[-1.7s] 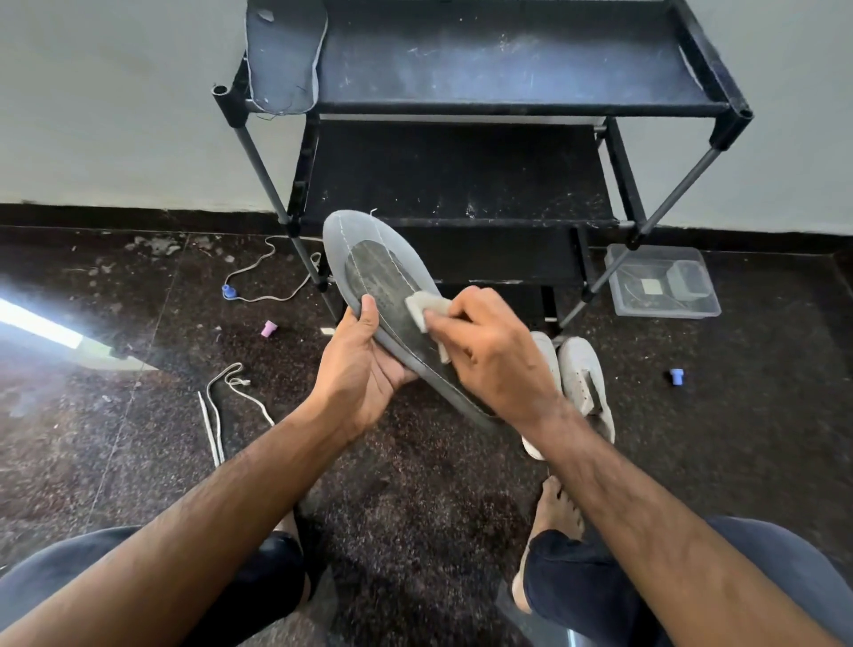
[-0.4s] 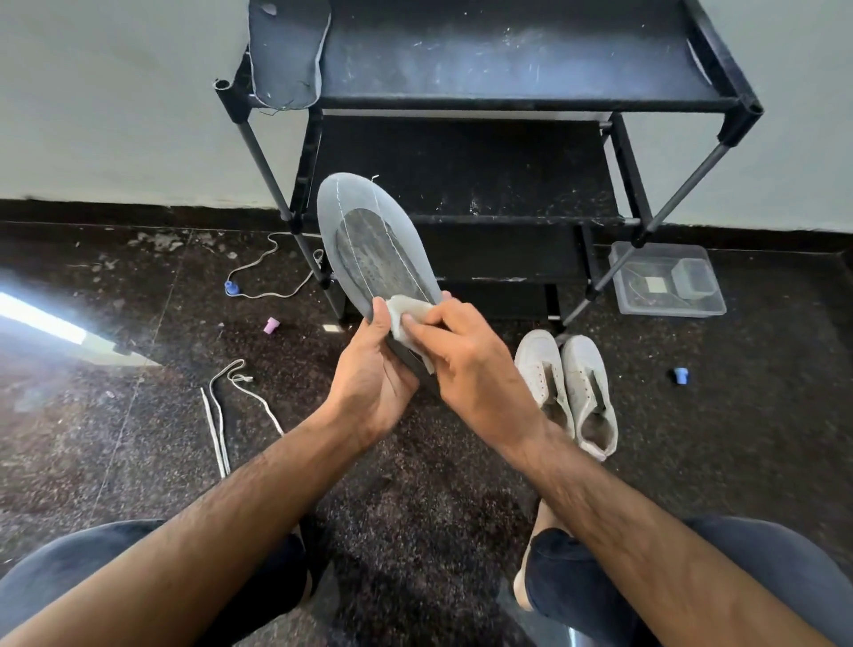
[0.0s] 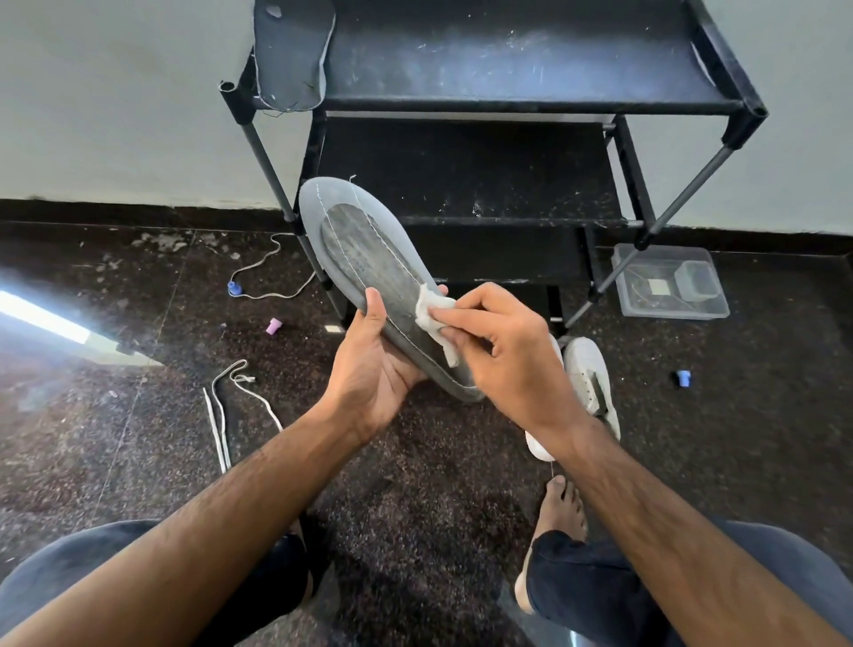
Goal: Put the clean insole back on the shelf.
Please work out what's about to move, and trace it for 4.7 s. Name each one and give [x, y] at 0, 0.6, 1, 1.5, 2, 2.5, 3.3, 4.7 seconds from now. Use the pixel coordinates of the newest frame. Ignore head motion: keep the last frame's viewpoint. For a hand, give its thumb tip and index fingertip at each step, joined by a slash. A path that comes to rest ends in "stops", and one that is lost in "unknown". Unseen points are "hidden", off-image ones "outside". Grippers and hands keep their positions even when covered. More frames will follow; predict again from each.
gray insole: [386, 284] [381, 266] [371, 277] [362, 269] [353, 257] [347, 261] [339, 261] [342, 273]
white wipe: [433, 315] [411, 319] [425, 314] [417, 328] [430, 311] [420, 330] [445, 310] [459, 379]
left hand: [374, 291]/[416, 293] [376, 287]/[424, 294] [367, 293]/[400, 284] [359, 289]/[397, 280] [376, 284]/[414, 282] [382, 291]/[419, 289] [373, 291]/[411, 278] [363, 294]/[397, 288]
right hand: [448, 332]/[435, 310] [441, 330]/[429, 305] [448, 330]/[437, 308] [441, 343]/[428, 318] [445, 332]/[436, 310] [440, 346]/[426, 324] [462, 327]/[454, 311] [490, 375]/[465, 378]

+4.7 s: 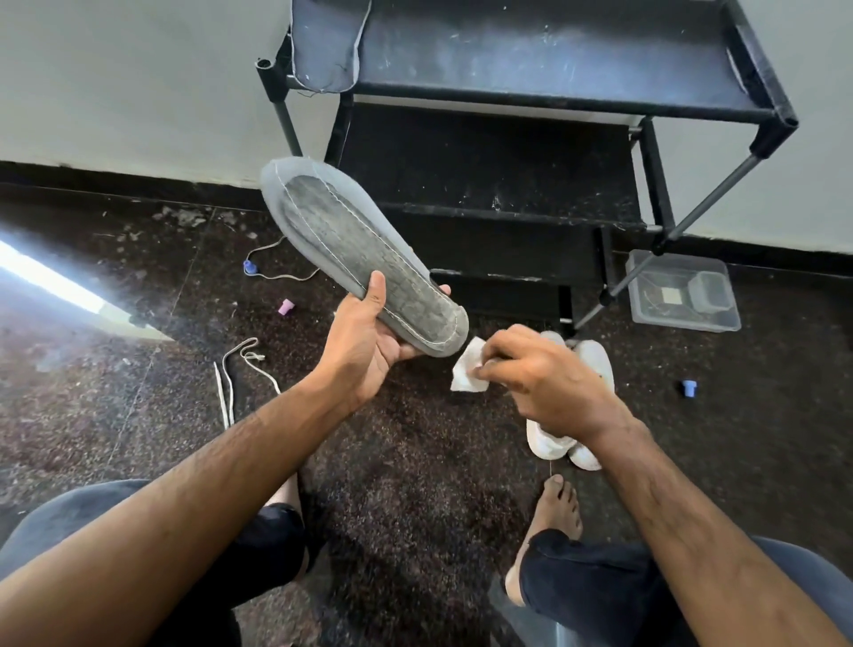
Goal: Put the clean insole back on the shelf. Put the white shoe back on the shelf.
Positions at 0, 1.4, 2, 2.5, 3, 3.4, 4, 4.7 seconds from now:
gray insole: [363, 255] [431, 221] [412, 35] [400, 37] [392, 32] stops
white wipe: [469, 367] [475, 216] [499, 5] [480, 3] outside outside outside [734, 284]
left hand: [382, 276]/[415, 273] [406, 220]/[443, 192] [390, 49]/outside [395, 41]/[380, 15] outside outside outside [722, 291]/[720, 282]
right hand: [500, 365]/[475, 366] [496, 210]/[464, 196] outside [495, 1]/outside outside outside outside [736, 294]/[729, 287]

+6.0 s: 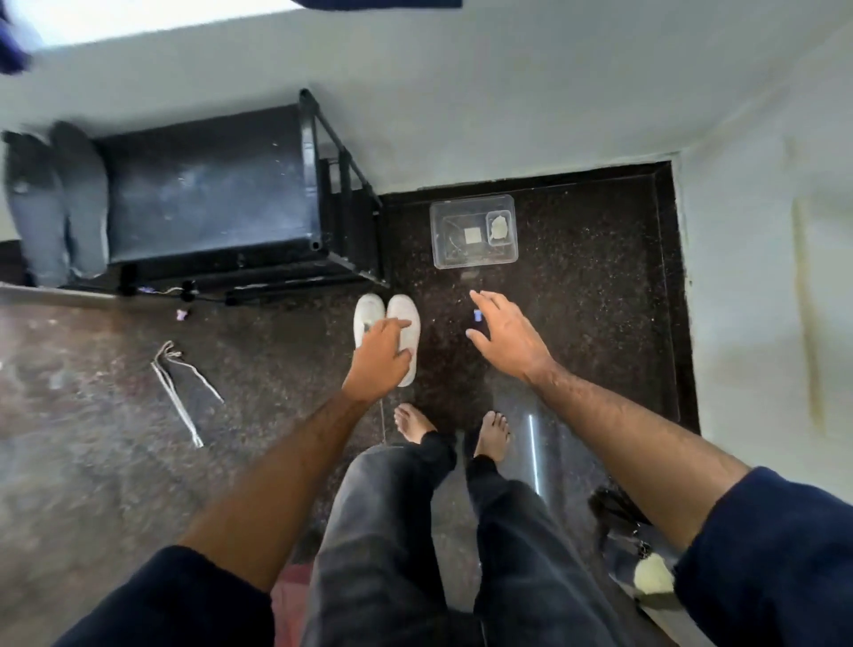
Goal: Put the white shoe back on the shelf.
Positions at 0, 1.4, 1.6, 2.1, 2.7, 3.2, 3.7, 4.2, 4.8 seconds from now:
white shoe: [368, 327] [368, 327] [368, 327] [366, 341] [305, 360] [206, 321] [148, 209] [175, 184] [170, 185]
left hand: [405, 355]/[406, 328] [333, 374]/[335, 355] [355, 363]/[352, 345] [344, 362]/[352, 358] [265, 389]/[275, 381] [150, 372]/[158, 354] [118, 244]/[127, 242] [146, 218]/[146, 207] [232, 317]/[246, 317]
right hand: [470, 333]/[477, 293] [367, 380]/[380, 364] [370, 370]/[384, 354] [372, 367]/[384, 353] [307, 410]/[323, 373] [202, 394]/[207, 334] [143, 241]/[129, 202] [179, 210]/[173, 177] [324, 307]/[322, 283]

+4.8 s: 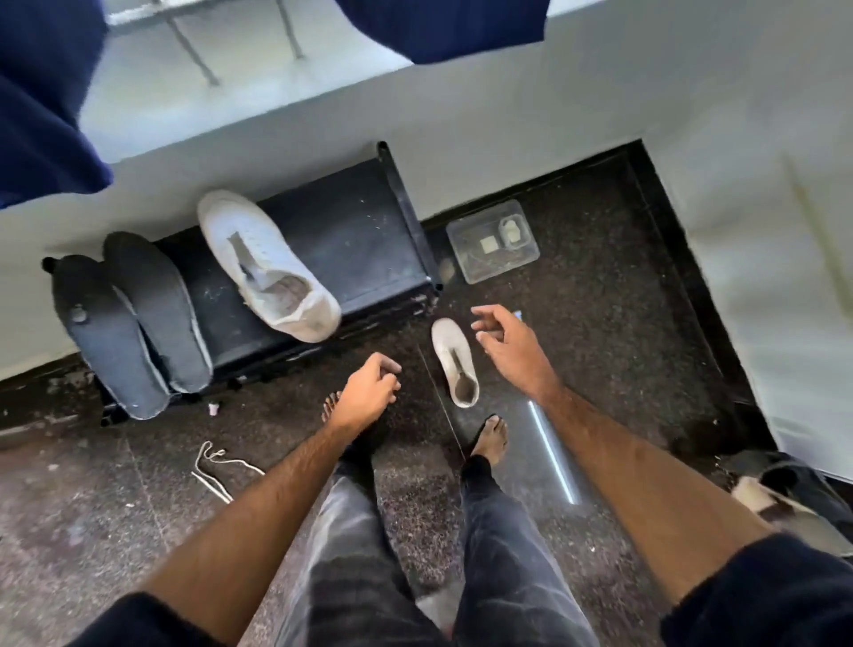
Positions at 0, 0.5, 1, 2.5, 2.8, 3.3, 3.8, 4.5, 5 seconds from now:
white shoe: [267, 267] [267, 267] [267, 267] [267, 267] [267, 267] [267, 267] [267, 267] [286, 255] [291, 257]
white shoe: [454, 362] [454, 362] [458, 360] [432, 284] [360, 230] [346, 216] [323, 195] stops
left hand: [386, 381]/[398, 376] [466, 387]/[462, 377] [458, 387]/[445, 375] [431, 341]/[410, 293] [358, 287]/[352, 254] [309, 246]/[308, 218] [266, 302]/[221, 273] [270, 282]/[251, 245] [291, 299]/[249, 252]
right hand: [482, 341]/[470, 319] [513, 383]/[512, 369] [477, 387]/[479, 367] [481, 336]/[462, 291] [409, 284]/[402, 242] [391, 262]/[389, 232] [310, 258]/[305, 220] [312, 261]/[309, 253] [385, 256]/[401, 204]

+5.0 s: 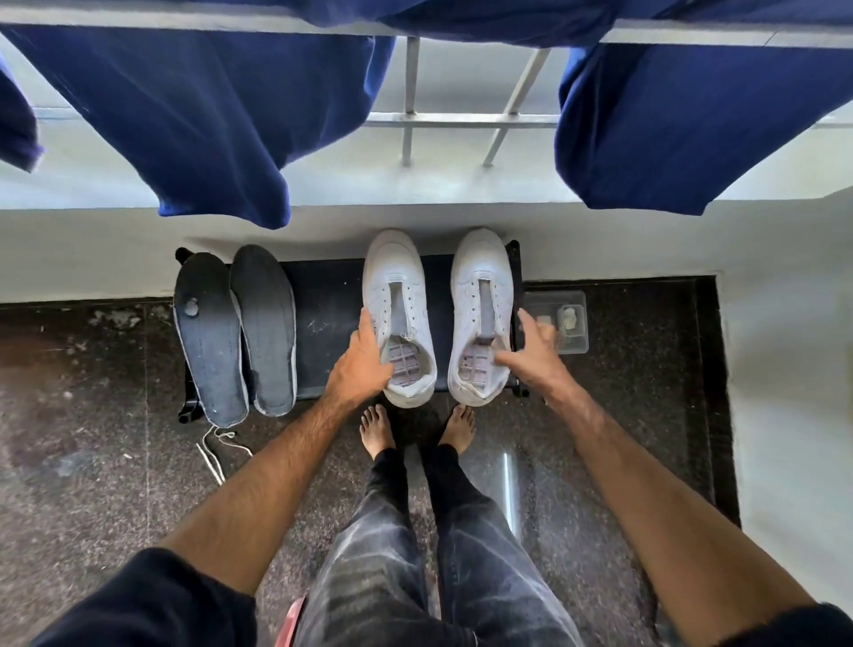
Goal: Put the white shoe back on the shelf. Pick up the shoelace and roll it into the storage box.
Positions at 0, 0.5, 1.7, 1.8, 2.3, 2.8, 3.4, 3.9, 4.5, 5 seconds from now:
white shoe: [399, 317] [408, 317] [411, 330] stops
white shoe: [481, 316] [473, 317] [471, 374] stops
white shoelace: [216, 448] [216, 448] [216, 448] [216, 448] [216, 448] [216, 448] [216, 448] [207, 466] [132, 542] outside
left hand: [393, 365]/[368, 306] [396, 366]/[376, 306] [400, 361]/[380, 316] [398, 366]/[372, 319] [286, 482]/[260, 434] [173, 584]/[154, 554] [251, 505]/[248, 492] [249, 509]/[241, 478] [115, 563]/[119, 558] outside
right hand: [494, 358]/[519, 310] [499, 353]/[503, 297] [489, 347]/[489, 303] [469, 348]/[470, 299] [306, 444]/[289, 388] [188, 536]/[171, 503] [267, 485]/[269, 474] [258, 493]/[255, 490] [120, 561]/[112, 554] outside

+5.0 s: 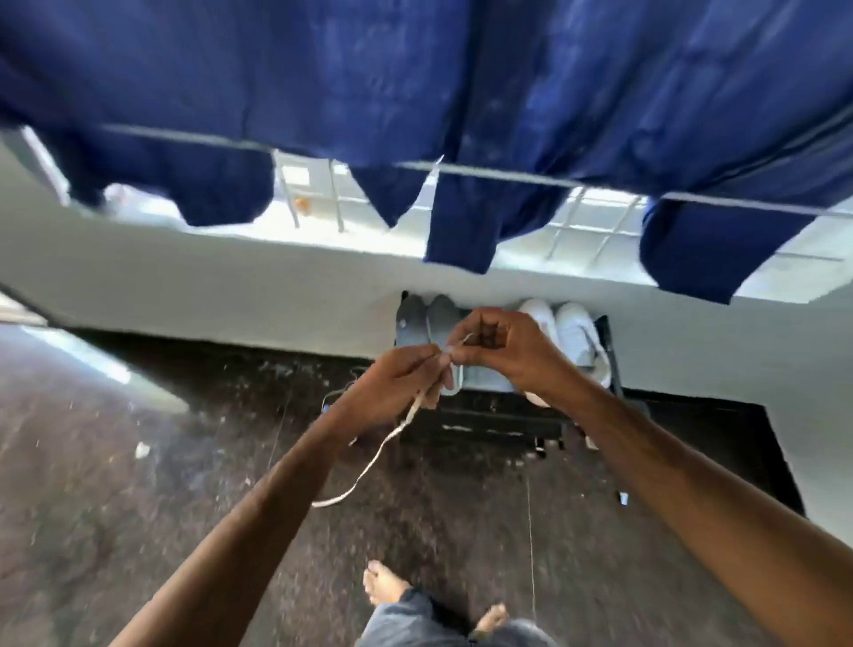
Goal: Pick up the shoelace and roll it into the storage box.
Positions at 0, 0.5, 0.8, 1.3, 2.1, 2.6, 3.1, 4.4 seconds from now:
white shoelace: [404, 424] [757, 442] outside outside outside outside outside outside
left hand: [445, 356]/[451, 385] outside outside outside outside outside outside outside
right hand: [458, 359]/[455, 344] outside outside outside unknown

